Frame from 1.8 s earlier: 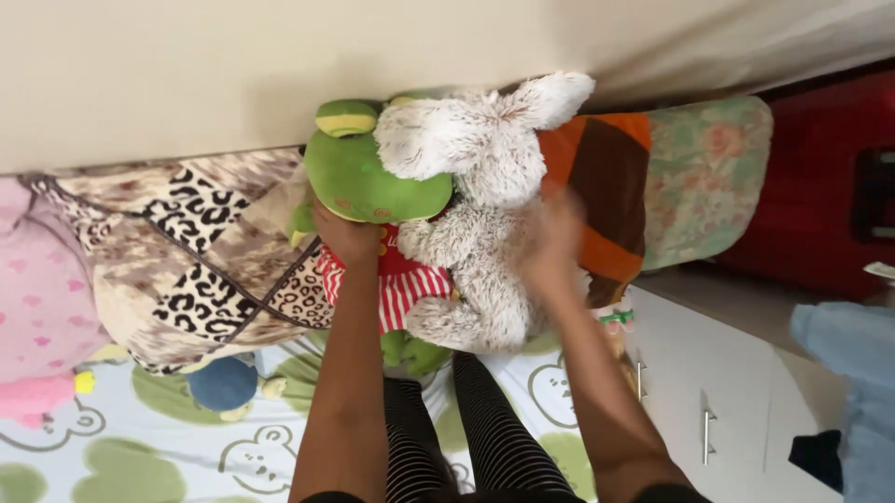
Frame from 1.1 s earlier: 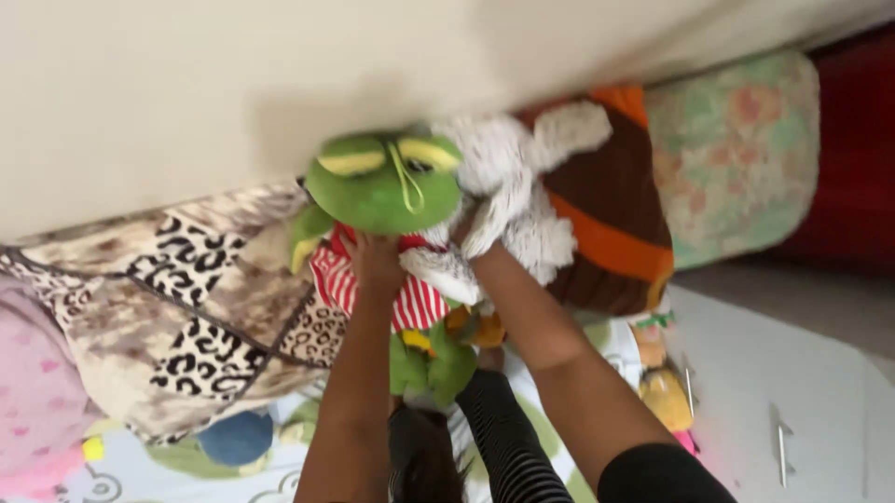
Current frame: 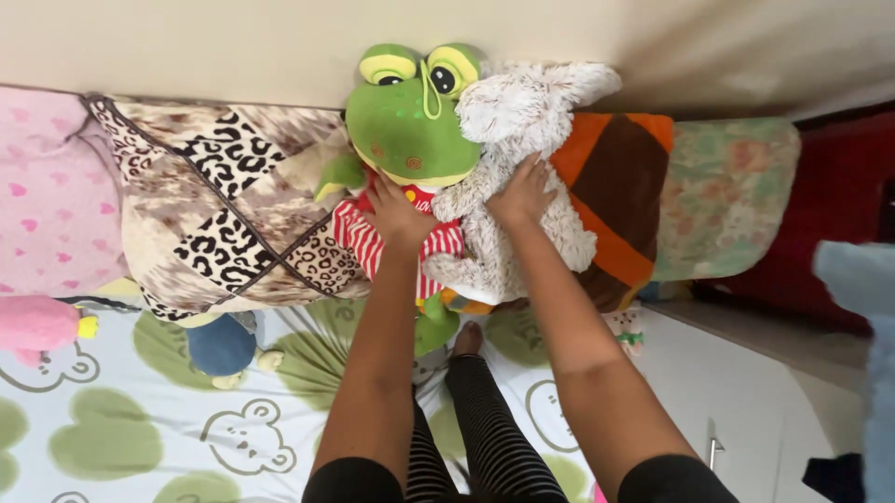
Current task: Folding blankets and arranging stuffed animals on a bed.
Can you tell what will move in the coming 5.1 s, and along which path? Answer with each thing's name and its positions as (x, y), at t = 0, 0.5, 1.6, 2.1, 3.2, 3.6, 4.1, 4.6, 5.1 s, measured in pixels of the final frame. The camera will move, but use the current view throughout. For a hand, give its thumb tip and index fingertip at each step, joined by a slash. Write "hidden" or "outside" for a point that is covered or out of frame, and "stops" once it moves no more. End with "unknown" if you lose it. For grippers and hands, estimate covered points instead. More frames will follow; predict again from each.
green frog plush in red striped dress: (410, 189) (397, 185) (377, 286) stops
fluffy white bunny plush: (515, 179) (510, 174) (865, 331) stops
yellow chick plush in blue outfit: (221, 344) (221, 344) (221, 344) (221, 344) (75, 436) (256, 297) (384, 205) (503, 231) (503, 231)
left hand: (434, 215)/(378, 167) (418, 185)/(360, 157) (280, 363)/(248, 351) (213, 397)/(197, 386) (122, 442)/(90, 443) (232, 323)/(225, 297) (371, 298)/(375, 287) (163, 366)/(164, 358) (27, 366)/(24, 355)
right hand: (486, 198)/(539, 150) (489, 184)/(536, 140) (292, 339)/(262, 302) (265, 349)/(265, 326) (125, 457)/(129, 442) (241, 374)/(289, 305) (361, 265)/(378, 219) (150, 390)/(113, 381) (29, 353)/outside

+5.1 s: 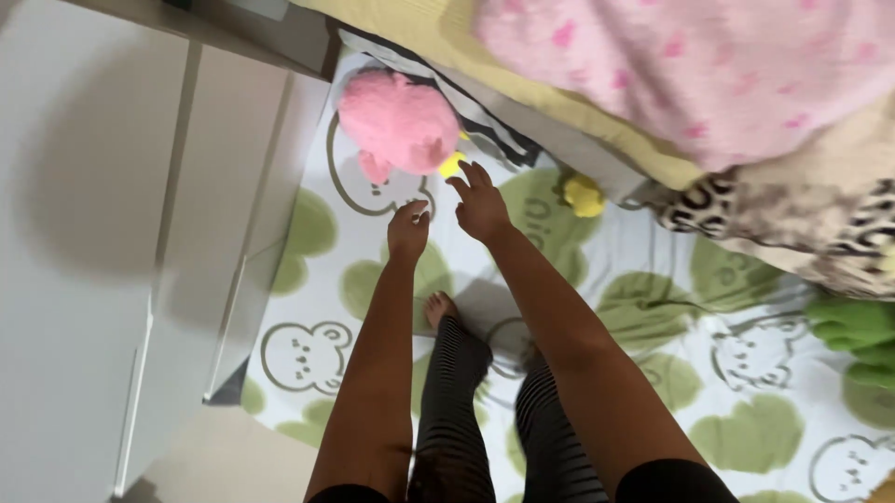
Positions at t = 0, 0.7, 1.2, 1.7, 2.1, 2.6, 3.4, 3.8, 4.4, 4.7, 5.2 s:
pink bird plush: (399, 123) (405, 179) (512, 253) outside outside outside stops
small yellow plush toy: (583, 196) (583, 196) (598, 265) outside outside outside outside stops
left hand: (427, 215)/(426, 204) (411, 215)/(394, 198) (491, 289)/(469, 266) (779, 395)/(805, 322) outside/(883, 173) (875, 216)/(879, 178) outside outside outside outside outside
right hand: (464, 207)/(449, 181) (479, 209)/(483, 191) (551, 273)/(585, 260) (823, 307)/(889, 285) outside outside outside outside outside outside outside

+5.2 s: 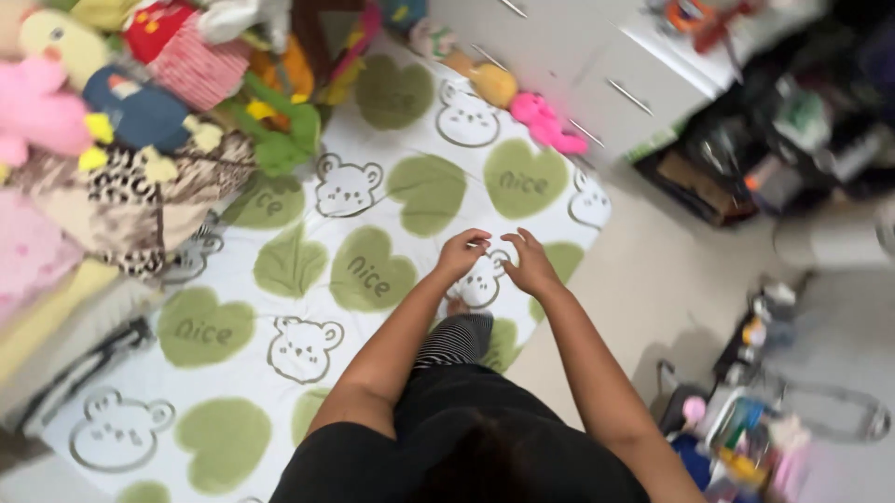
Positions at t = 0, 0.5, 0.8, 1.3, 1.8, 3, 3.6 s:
round yellow-orange plush: (492, 84) (492, 84) (492, 84) (492, 84) (492, 84) (333, 98) (174, 148)
left hand: (486, 244)/(490, 235) (466, 175)/(465, 163) (463, 133)/(458, 126) (452, 95)/(448, 90) (429, 64)/(426, 59) (340, 118)/(318, 118) (194, 171)/(146, 181)
right hand: (503, 265)/(504, 238) (498, 181)/(486, 157) (492, 134)/(473, 112) (457, 97)/(442, 78) (437, 66)/(431, 58) (355, 86)/(323, 43) (186, 143)/(149, 98)

